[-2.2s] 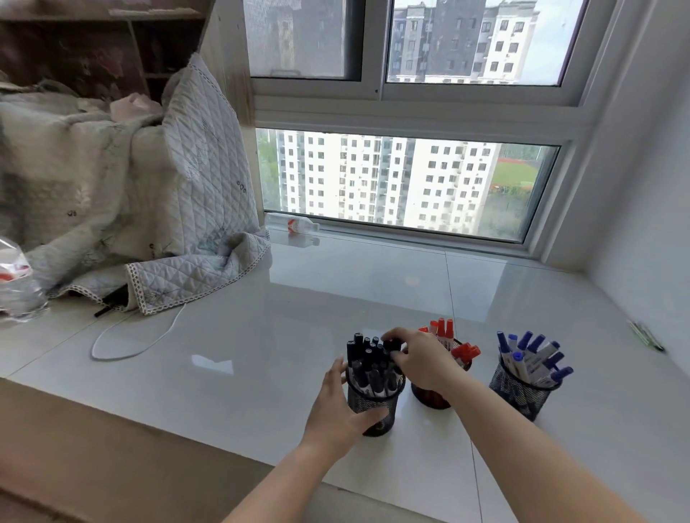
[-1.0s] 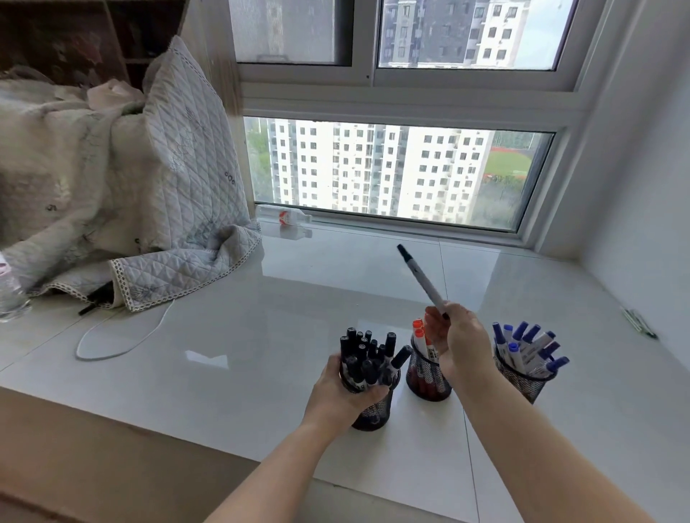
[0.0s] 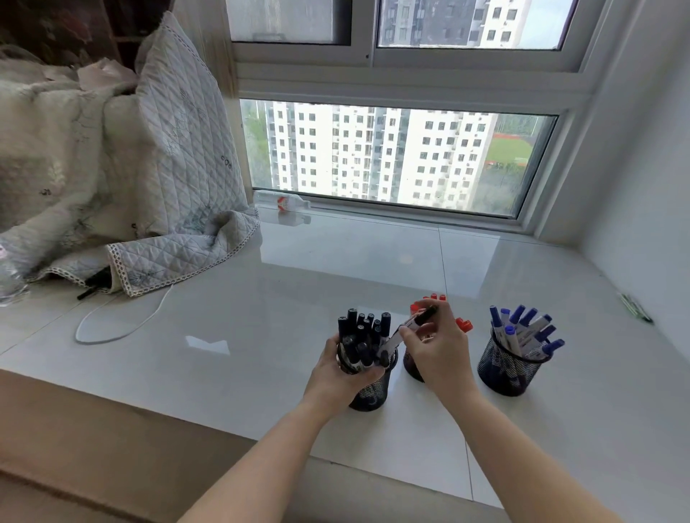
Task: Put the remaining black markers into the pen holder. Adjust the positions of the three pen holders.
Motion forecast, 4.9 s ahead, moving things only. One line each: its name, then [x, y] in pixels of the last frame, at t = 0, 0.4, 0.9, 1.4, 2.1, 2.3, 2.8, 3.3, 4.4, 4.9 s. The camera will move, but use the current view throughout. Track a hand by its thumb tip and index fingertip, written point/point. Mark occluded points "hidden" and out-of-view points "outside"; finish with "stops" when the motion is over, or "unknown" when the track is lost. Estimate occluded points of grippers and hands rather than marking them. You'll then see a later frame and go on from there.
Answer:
black mesh pen holder with black markers: [369, 378] [368, 379] [368, 378] [373, 375] [350, 343] [347, 338] [342, 341] [356, 349] stops
black mesh pen holder with red markers: [416, 358] [416, 358] [416, 358] [416, 358] [432, 338] [430, 337] [432, 358] [432, 403] stops
black-capped marker: [405, 329] [394, 339] [361, 301] stops
red-capped marker: hidden hidden hidden hidden hidden hidden hidden hidden [410, 367] [374, 342]
red-capped marker: hidden hidden hidden hidden hidden hidden hidden hidden [439, 354] [427, 341]
left hand: [382, 370]/[357, 341] [383, 371]/[356, 339] [385, 369]/[358, 337] [390, 373]/[360, 337] [362, 342]/[332, 314] [359, 337]/[330, 311] [354, 349]/[311, 323] [383, 359]/[390, 362] [412, 359]/[404, 364] [353, 314]/[356, 327]
right hand: [401, 326]/[413, 306] [395, 330]/[392, 315] [389, 338]/[379, 317] [442, 353]/[460, 346] [411, 337]/[442, 323] [410, 335]/[441, 322] [411, 348]/[443, 336] [405, 384]/[442, 365] [427, 335]/[417, 317] [420, 322]/[426, 321]

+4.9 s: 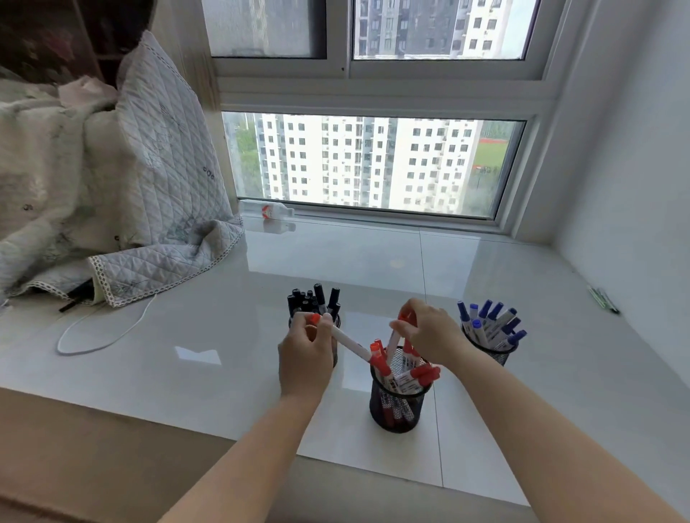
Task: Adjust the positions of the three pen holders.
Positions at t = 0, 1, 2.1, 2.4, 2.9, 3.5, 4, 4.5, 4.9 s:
red-capped marker: [344, 339] [335, 316] [374, 349] [381, 357] hidden hidden hidden hidden hidden
red-capped marker: [396, 336] [478, 317] [412, 362] [412, 363] [414, 366] [414, 366] [414, 366] [414, 366] hidden
red-capped marker: hidden hidden hidden hidden [377, 355] [381, 350] [412, 313] [438, 284] [447, 311]
left hand: [324, 313]/[327, 325] [352, 324]/[357, 326] [386, 352]/[373, 334] [394, 349]/[386, 324] [405, 386]/[368, 339] [420, 394]/[389, 350] stops
right hand: [390, 319]/[397, 318] [443, 328]/[443, 324] [430, 342]/[420, 333] [432, 345]/[419, 337] [422, 341]/[417, 331] [376, 345]/[367, 346] [425, 280]/[428, 286] [431, 308]/[425, 296] [416, 318]/[409, 324]

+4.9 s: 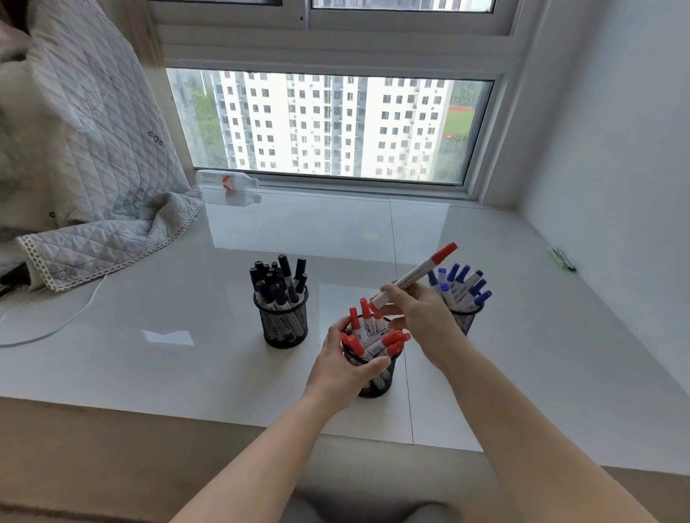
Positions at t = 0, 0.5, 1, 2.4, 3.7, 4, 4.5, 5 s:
black mesh pen holder with red markers: [371, 364] [370, 365] [370, 365] [366, 328] [382, 315] stops
black mesh pen holder with blue markers: [459, 315] [459, 315] [459, 315] [451, 313] [433, 380] [429, 374] stops
red-capped marker: [415, 275] [400, 301] [378, 310] hidden hidden hidden hidden hidden
blue-capped marker: hidden hidden hidden hidden [425, 363] [425, 363] [423, 351] [413, 324]
blue-capped marker: hidden hidden hidden hidden [446, 345] [446, 345] [439, 331] [443, 310]
left hand: [392, 360]/[358, 315] [393, 360]/[358, 316] [392, 361]/[358, 316] [373, 330]/[340, 297] [370, 343]/[367, 333] [415, 341]/[408, 320] [425, 337]/[417, 320] [410, 303]/[403, 303]
right hand: [384, 284]/[377, 290] [383, 307]/[392, 298] [373, 312]/[379, 294] [428, 315]/[465, 297] [399, 381]/[434, 354] [451, 356]/[474, 331] [438, 318]/[437, 318] [450, 284]/[453, 289]

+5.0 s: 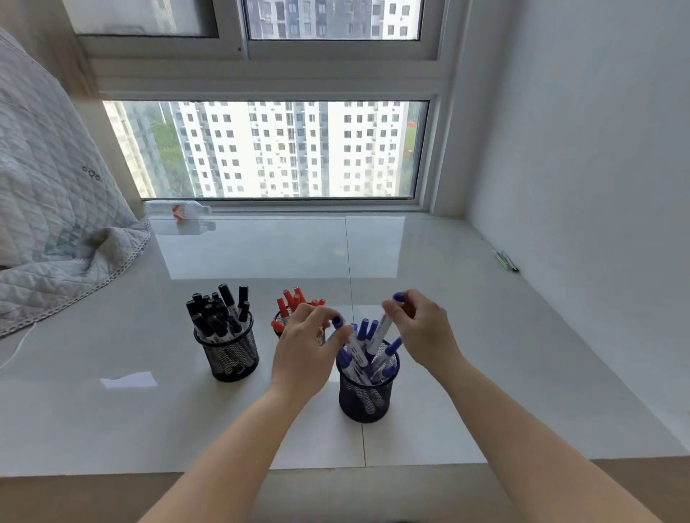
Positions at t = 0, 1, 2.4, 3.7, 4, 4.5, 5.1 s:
blue-capped marker: [353, 343] [295, 310] [340, 344] hidden hidden hidden hidden
blue-capped marker: [384, 325] [430, 294] [381, 356] hidden hidden hidden hidden
blue-capped marker: hidden [355, 339] [355, 339] [351, 341] [358, 345] [378, 309] [419, 288]
left hand: [348, 322]/[342, 323] [322, 323]/[325, 317] [346, 339]/[332, 326] [382, 384]/[332, 333] [381, 380]/[356, 346] [381, 376]/[347, 334] [382, 375]/[345, 333]
right hand: [386, 299]/[390, 303] [394, 310]/[396, 303] [390, 345]/[379, 324] [355, 321]/[352, 317] [349, 338]/[356, 334] [387, 277]/[392, 290] [396, 293]/[397, 287]

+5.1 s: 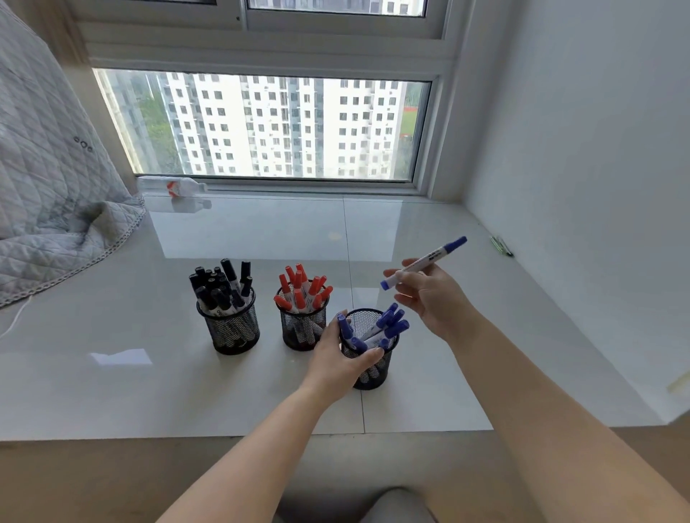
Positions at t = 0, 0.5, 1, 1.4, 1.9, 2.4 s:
black mesh pen holder with blue markers: [368, 355] [368, 356] [367, 356] [367, 356] [366, 356] [370, 337]
blue-capped marker: [424, 262] [381, 282] [366, 303] [361, 321] [363, 310] [363, 310]
left hand: [382, 348]/[346, 308] [382, 348]/[344, 308] [381, 349]/[346, 309] [382, 350]/[347, 310] [353, 375]/[325, 336] [327, 389]/[321, 361]
right hand: [398, 270]/[400, 264] [371, 290]/[384, 249] [365, 295]/[363, 268] [367, 298]/[356, 294] [356, 382]/[390, 325] [350, 350]/[381, 321]

